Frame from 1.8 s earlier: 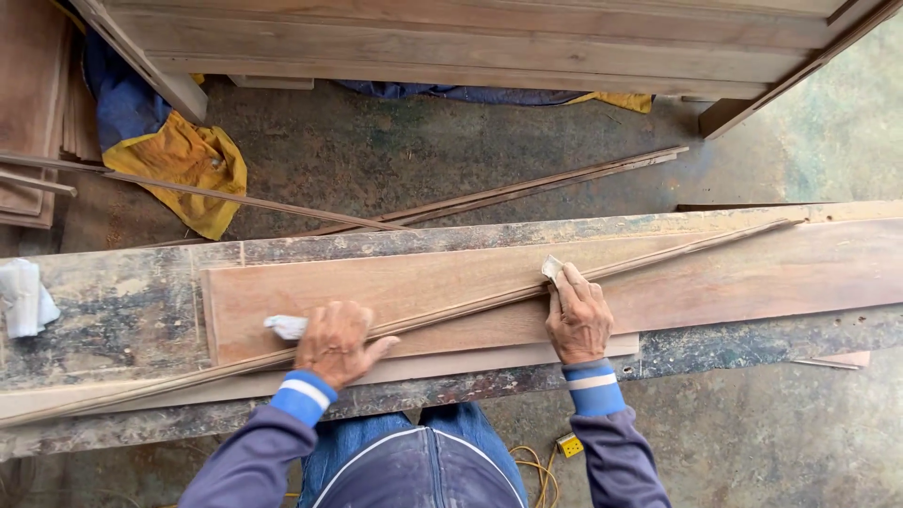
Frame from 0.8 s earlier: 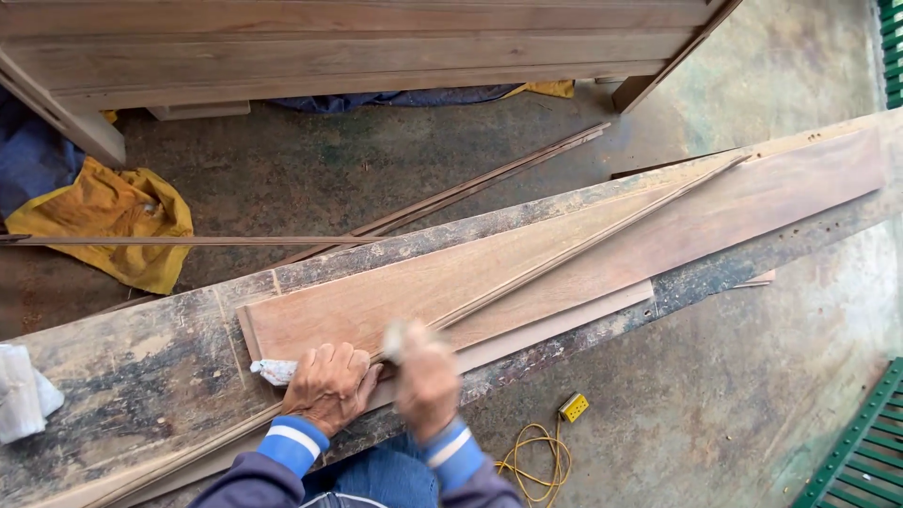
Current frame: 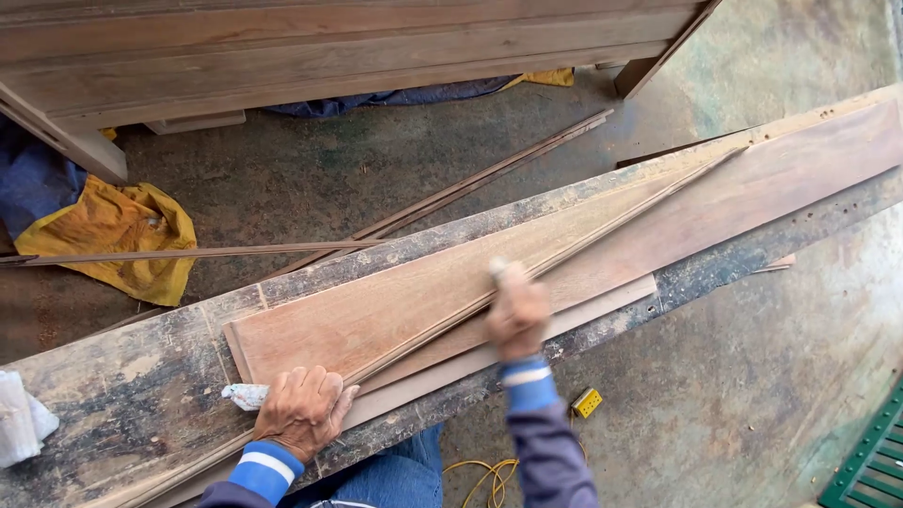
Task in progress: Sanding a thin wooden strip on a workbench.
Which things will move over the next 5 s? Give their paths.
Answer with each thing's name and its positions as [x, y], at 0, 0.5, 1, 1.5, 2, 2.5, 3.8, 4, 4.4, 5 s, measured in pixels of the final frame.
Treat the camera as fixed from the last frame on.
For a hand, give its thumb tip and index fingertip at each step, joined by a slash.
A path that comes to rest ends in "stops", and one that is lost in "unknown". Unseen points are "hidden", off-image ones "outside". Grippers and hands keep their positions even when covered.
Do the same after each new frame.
long thin wooden strip: [370, 370] [369, 367] [377, 352] [375, 357] [379, 361] [371, 358] [356, 379] stops
folded piece of sandpaper: [499, 270] [476, 293] [487, 278] [473, 296] [466, 308] [592, 223] [395, 357] [451, 332] [384, 368] [426, 352]
small white glue bottle: [247, 395] [242, 394] [238, 385] [239, 389] [241, 397] [237, 402] [234, 421] stops
left hand: [354, 389]/[333, 392] [351, 389]/[330, 390] [348, 385]/[328, 381] [352, 387]/[327, 381] [353, 391]/[323, 393] [351, 379]/[331, 387] [326, 368]/[320, 384] stops
right hand: [504, 281]/[500, 273] [486, 303]/[476, 288] [496, 288]/[487, 277] [498, 297]/[493, 281] [492, 311]/[484, 294] [602, 241]/[596, 225] [428, 368]/[399, 358] [476, 334]/[449, 328] [423, 369]/[390, 364] [453, 355]/[426, 344]

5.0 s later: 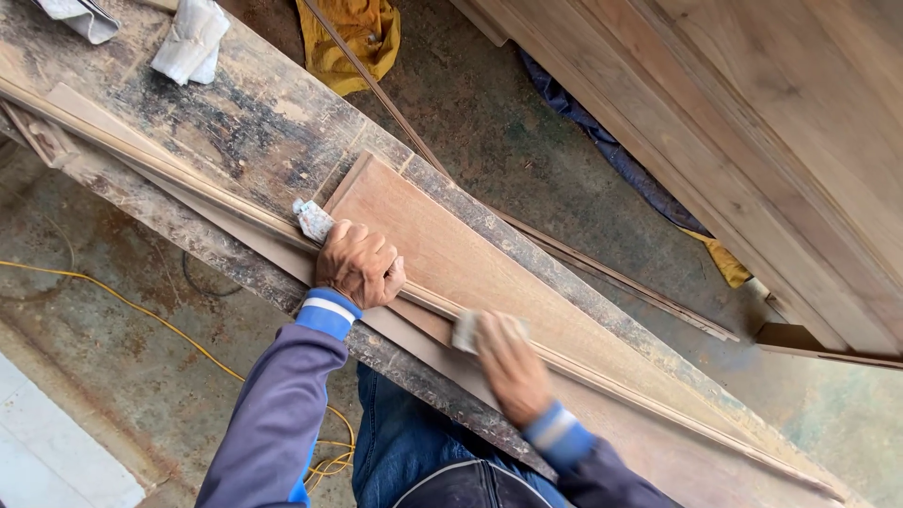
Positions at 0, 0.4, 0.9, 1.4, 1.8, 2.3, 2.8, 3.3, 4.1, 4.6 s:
long thin wooden strip: [412, 292] [412, 293] [426, 294] [435, 297] [436, 301] [437, 301] [444, 300] [458, 305] [479, 318] [472, 320]
folded piece of sandpaper: [471, 332] [445, 319] [499, 329] [547, 350] [553, 363] [557, 352] [587, 346] [677, 393] [600, 363] [585, 365]
small white glue bottle: [313, 220] [311, 220] [308, 215] [309, 212] [304, 217] [298, 217] [304, 213] [308, 221] [500, 295] [496, 297]
left hand: [399, 258]/[383, 263] [397, 256]/[382, 262] [394, 252]/[377, 261] [387, 246]/[373, 259] [381, 251]/[367, 263] [376, 254]/[361, 265] [381, 253]/[363, 262] [407, 287]/[372, 259] [555, 362]/[541, 345] [551, 361]/[538, 346]
right hand: [485, 356]/[479, 326] [452, 347]/[448, 315] [516, 369]/[513, 335] [556, 384]/[557, 354] [573, 386]/[575, 361] [578, 381]/[580, 355] [608, 375]/[602, 353] [673, 416]/[682, 395] [601, 386]/[609, 368] [601, 387]/[605, 364]

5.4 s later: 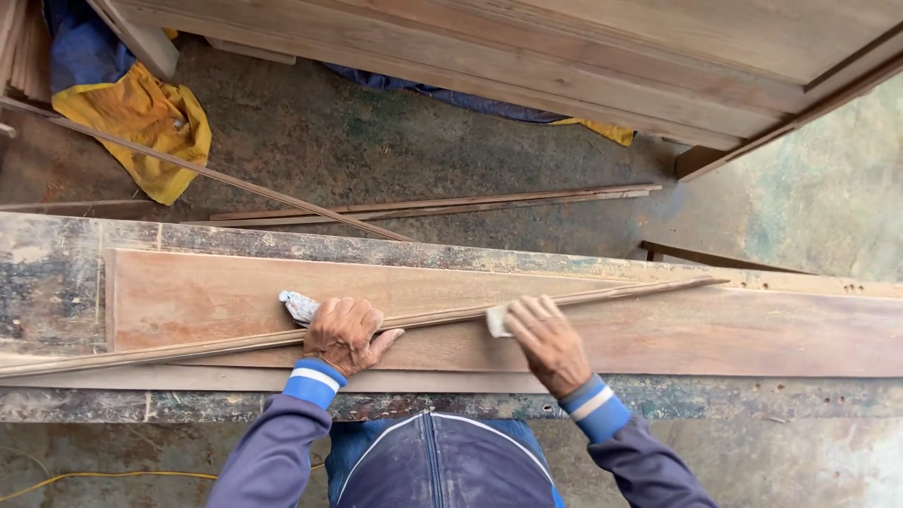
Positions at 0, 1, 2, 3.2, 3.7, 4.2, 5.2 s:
long thin wooden strip: [282, 339] [280, 336] [301, 333] [295, 331] [281, 331] [275, 335] [293, 335]
folded piece of sandpaper: [499, 320] [442, 331] [495, 314] [575, 310] [514, 309] [500, 303] [578, 297]
right hand: [529, 325]/[519, 309] [465, 343]/[447, 324] [525, 324]/[506, 302] [582, 320]/[566, 303] [533, 323]/[512, 298] [525, 310]/[503, 292] [587, 301]/[567, 287]

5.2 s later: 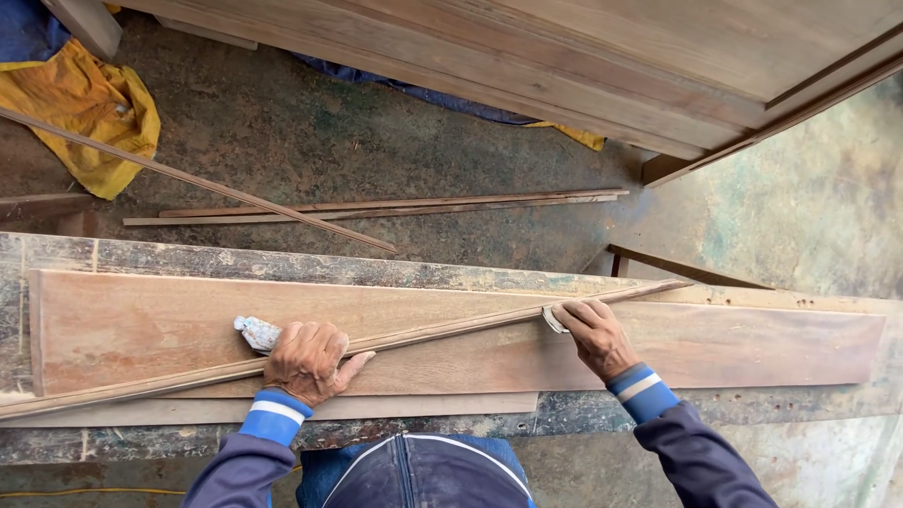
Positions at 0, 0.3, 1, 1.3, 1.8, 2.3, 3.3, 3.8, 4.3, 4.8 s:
long thin wooden strip: [254, 368] [255, 369] [244, 352] [242, 357] [233, 364] [216, 375] [219, 371] [220, 368] [213, 368] [212, 364]
folded piece of sandpaper: [556, 319] [511, 329] [449, 328] [449, 335] [446, 342] [405, 354] [302, 369] [319, 368] [239, 380] [224, 383]
small white glue bottle: [257, 333] [257, 334] [272, 316] [90, 367] [75, 355] [73, 369] [79, 364] [74, 363] [84, 360] [76, 356]
left hand: [369, 355]/[335, 353] [367, 354]/[333, 353] [372, 349]/[342, 333] [250, 375]/[215, 335] [191, 381]/[181, 364] [202, 390]/[183, 375] [208, 384]/[184, 373] [208, 380]/[179, 375] stops
right hand: [565, 323]/[546, 310] [541, 329]/[517, 313] [470, 338]/[447, 316] [473, 343]/[448, 320] [463, 349]/[446, 329] [422, 363]/[401, 340] [340, 372]/[309, 353] [359, 375]/[335, 356] [276, 385]/[253, 371] [260, 399]/[241, 374]

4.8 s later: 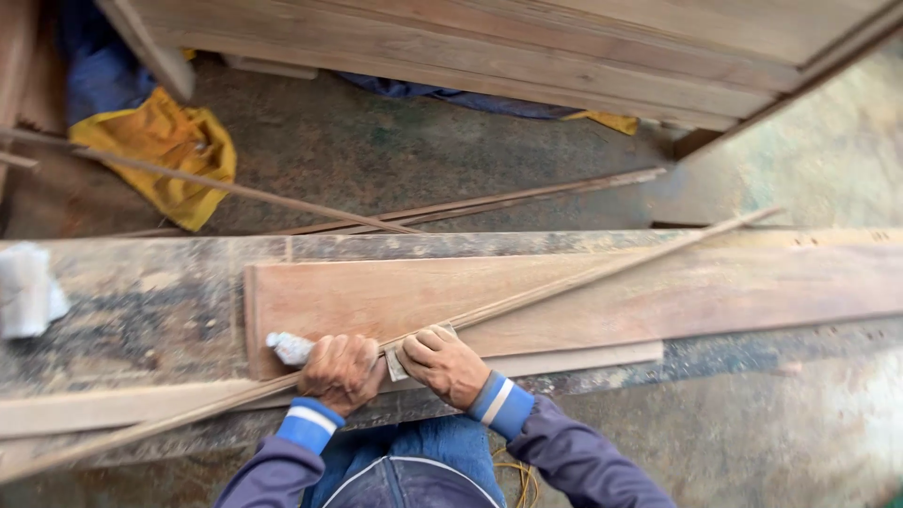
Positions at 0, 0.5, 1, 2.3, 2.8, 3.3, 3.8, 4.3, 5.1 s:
long thin wooden strip: [392, 344] [407, 337] [417, 332] [394, 340] [390, 343] [387, 342] [384, 341] [384, 342] [409, 337]
folded piece of sandpaper: [398, 363] [500, 318] [576, 273] [495, 299] [460, 319] [451, 307] [443, 310] [457, 318] [636, 259]
small white glue bottle: [289, 347] [294, 345] [298, 341] [268, 360] stops
left hand: [386, 358]/[373, 352] [393, 352]/[373, 347] [398, 351]/[373, 342] [361, 332]/[352, 340] [359, 334]/[349, 343] [359, 334]/[349, 344] [356, 334]/[346, 343] stops
right hand: [430, 373]/[411, 353] [531, 316]/[510, 300] [577, 283]/[582, 278] [494, 306]/[500, 299] [466, 326]/[473, 320] [458, 318]/[463, 308] [440, 323]/[445, 318] [460, 328]/[463, 326] [639, 273]/[629, 258]

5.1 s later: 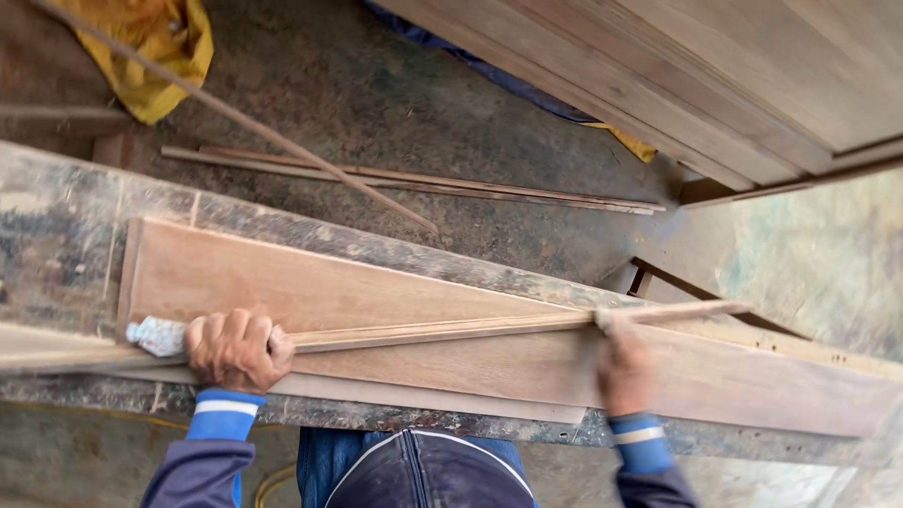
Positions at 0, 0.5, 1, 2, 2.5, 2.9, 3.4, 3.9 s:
long thin wooden strip: [339, 339] [346, 330] [348, 323] [347, 331] [254, 320] [257, 310] [205, 347] [199, 353]
folded piece of sandpaper: [604, 320] [597, 290] [601, 291] [570, 298] [526, 316] [490, 330] [444, 348] [456, 358]
small white glue bottle: [157, 336] [173, 335] [178, 322] [181, 313] [271, 295] [294, 291] [175, 320] [180, 322]
left hand: [275, 328]/[265, 337] [312, 349]/[269, 333] [310, 342]/[275, 321] [314, 346]/[273, 335] [374, 360]/[346, 326] [390, 358]/[361, 323] [321, 357]/[269, 339] [319, 361]/[271, 345]
right hand: [602, 336]/[597, 317] [586, 308]/[600, 285] [584, 307]/[602, 289] [558, 314]/[573, 294] unknown

